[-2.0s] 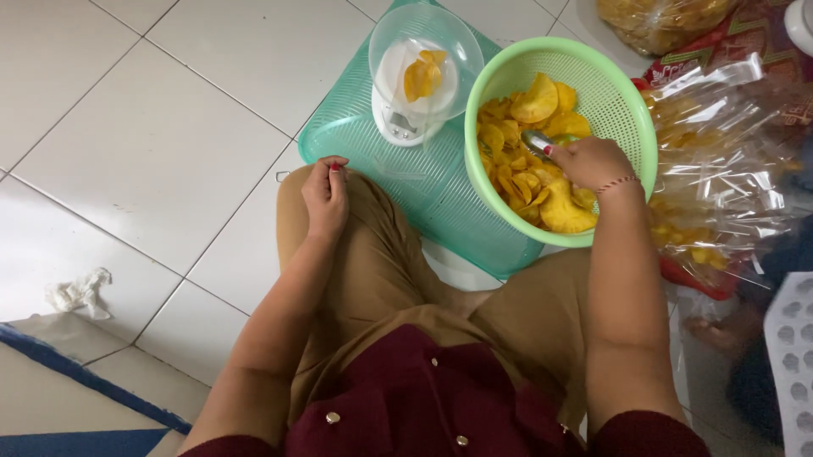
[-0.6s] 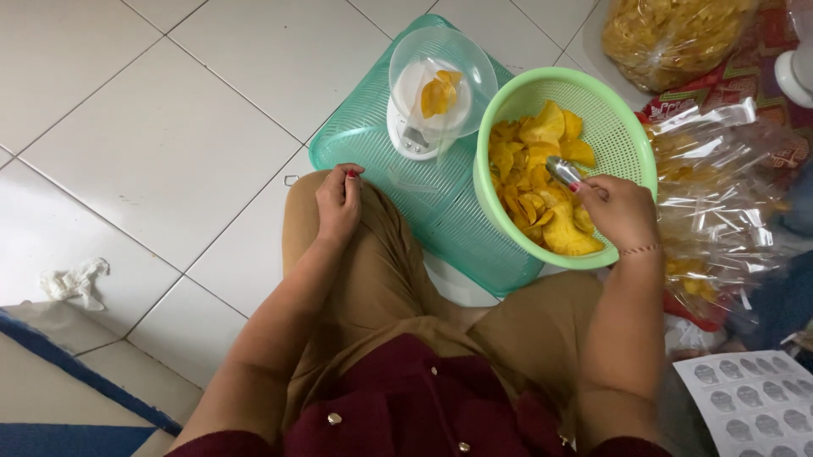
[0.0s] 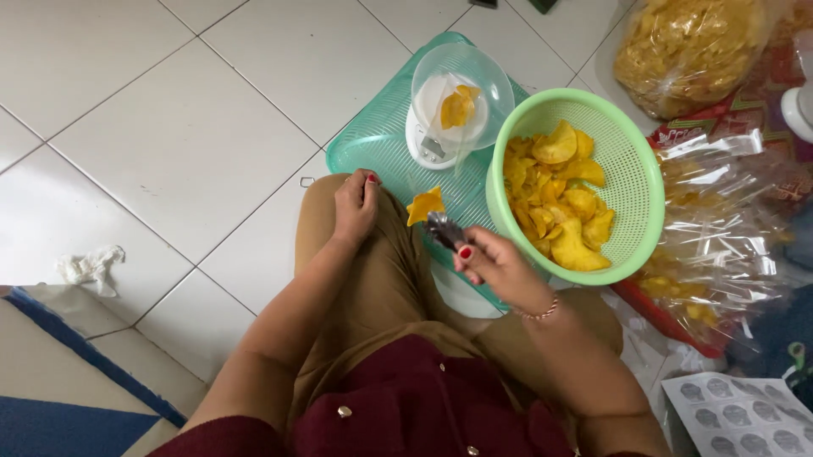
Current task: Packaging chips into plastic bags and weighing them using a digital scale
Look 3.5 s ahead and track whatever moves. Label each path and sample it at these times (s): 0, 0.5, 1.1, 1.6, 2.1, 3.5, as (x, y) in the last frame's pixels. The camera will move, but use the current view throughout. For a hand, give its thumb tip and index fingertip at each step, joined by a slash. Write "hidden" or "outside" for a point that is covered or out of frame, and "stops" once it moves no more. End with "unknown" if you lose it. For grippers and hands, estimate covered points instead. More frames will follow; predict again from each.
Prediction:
metal tongs: (448, 235) (450, 253) (440, 214) (454, 206) (464, 288) (457, 132)
yellow chip: (426, 204) (438, 177) (428, 150) (445, 147) (459, 152) hidden
left hand: (370, 176)/(378, 181) (371, 177)/(380, 181) (372, 177)/(379, 181) (388, 170)/(403, 170) (441, 148)/(430, 141) (507, 312)/(562, 298)
right hand: (465, 246)/(457, 246) (457, 220)/(433, 236) (463, 178)/(416, 196) (482, 175)/(429, 189) (484, 243)/(429, 260) (480, 125)/(474, 110)

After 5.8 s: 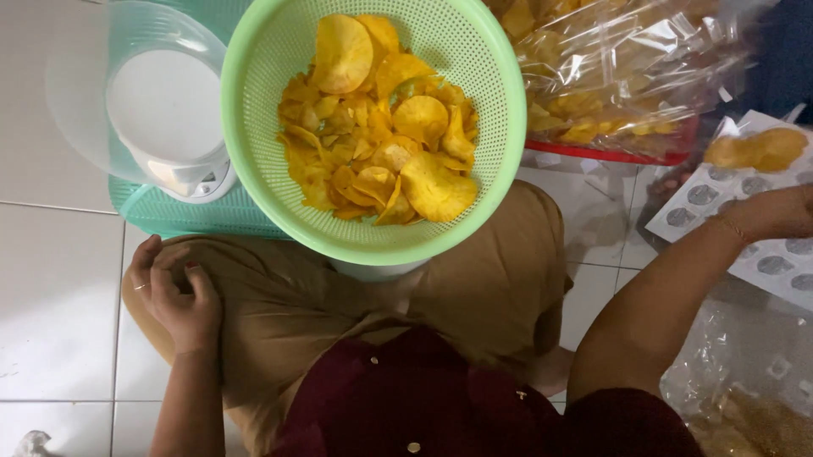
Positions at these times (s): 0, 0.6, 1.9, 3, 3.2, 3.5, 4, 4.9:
metal tongs: hidden hidden (663, 227) (459, 331) (458, 345) (447, 348) (411, 404) (419, 370)
small clear plastic bag with chips: (755, 150) (679, 107) hidden hidden hidden hidden hidden hidden
empty clear plastic bag: hidden hidden (631, 241) (370, 350) (369, 368) (372, 367) (361, 390) (357, 380)
left hand: (185, 273)/(186, 251) (187, 271)/(191, 252) (182, 278)/(185, 262) (329, 358)/(331, 358) (338, 401)/(341, 394) (350, 391)/(353, 388) (375, 399)/(352, 397) (349, 384)/(340, 370)
right hand: outside (681, 105)/(693, 107) (639, 225)/(644, 228) (399, 336)/(424, 301) (408, 350)/(421, 322) (395, 359)/(408, 325) (383, 398)/(376, 383) (393, 372)/(387, 361)

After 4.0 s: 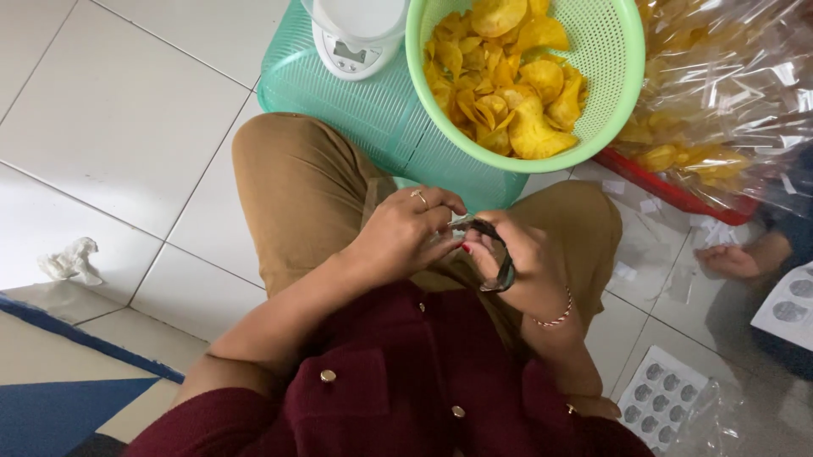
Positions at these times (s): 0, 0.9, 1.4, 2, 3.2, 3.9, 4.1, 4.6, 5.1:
metal tongs: (495, 251) (508, 231) (508, 224) (507, 232) (469, 217) (458, 214) (460, 217) (450, 214) (450, 218)
empty clear plastic bag: (455, 226) (454, 217) (446, 206) (417, 156) (394, 139) (389, 128) (387, 131) (396, 142) (392, 143)
left hand: (465, 236)/(442, 233) (449, 216)/(454, 191) (413, 188)/(420, 173) (454, 189)/(431, 150) (390, 147)/(375, 110) (404, 149)/(399, 131) (393, 137)/(390, 115) (399, 140)/(383, 119) (381, 137)/(385, 116)
right hand: (470, 242)/(473, 221) (483, 227)/(483, 215) (478, 221)/(477, 213) (484, 212)/(485, 193) (453, 194)/(452, 195) (439, 199)/(439, 193) (443, 195)/(441, 197) (438, 198)/(436, 199) (438, 200)/(441, 204)

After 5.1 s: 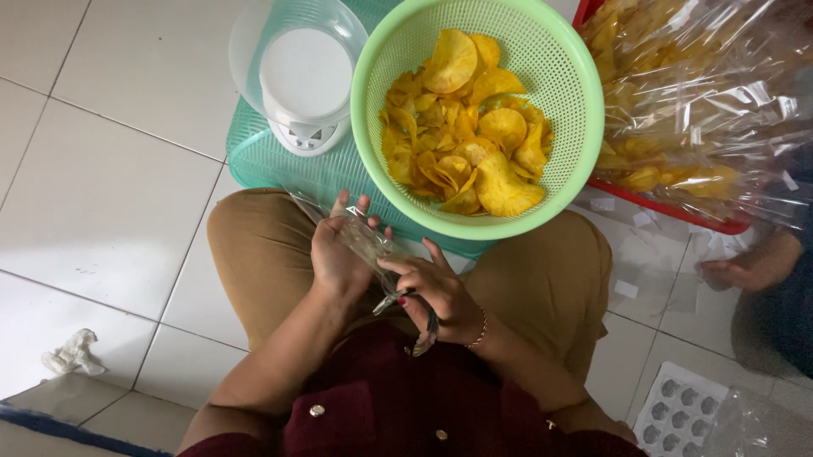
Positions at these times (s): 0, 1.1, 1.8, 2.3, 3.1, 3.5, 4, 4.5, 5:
metal tongs: (413, 315) (395, 316) (391, 318) (386, 326) (444, 320) (447, 300) (440, 293) (418, 303) (419, 306)
empty clear plastic bag: (352, 232) (357, 234) (350, 231) (346, 233) (313, 227) (304, 180) (324, 238) (335, 251) (336, 251)
left hand: (344, 219)/(348, 193) (366, 230)/(354, 204) (340, 207)/(342, 197) (335, 208)/(334, 196) (276, 193)/(288, 167) (255, 139)/(280, 104) (283, 191)/(303, 177) (303, 202)/(318, 182) (307, 200)/(324, 179)
right hand: (398, 298)/(403, 299) (388, 293)/(386, 289) (389, 292)/(385, 292) (385, 297)/(385, 298) (412, 294)/(408, 289) (424, 293)/(428, 274) (416, 284)/(422, 283) (395, 296)/(400, 287) (397, 305)/(401, 292)

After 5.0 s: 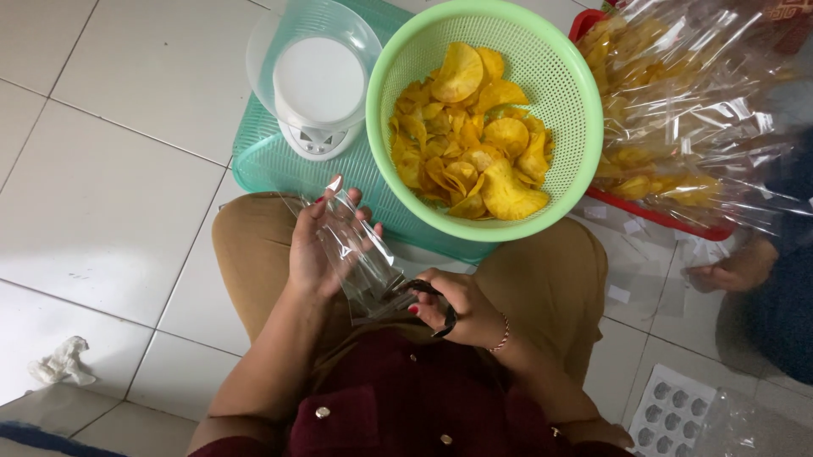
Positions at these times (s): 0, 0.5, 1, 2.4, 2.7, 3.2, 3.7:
metal tongs: (433, 305) (528, 268) (561, 197) (479, 128) (479, 123) (481, 130) (494, 127)
empty clear plastic bag: (352, 251) (340, 248) (316, 225) (315, 217) stops
left hand: (323, 201)/(339, 181) (319, 204)/(340, 178) (305, 211)/(314, 180) (303, 204)/(314, 176) stops
right hand: (411, 304)/(415, 291) (588, 286)/(511, 221) (553, 213)/(562, 187) (488, 142)/(506, 134) (494, 140)/(499, 127) (498, 149)/(505, 126) (510, 142)/(506, 122)

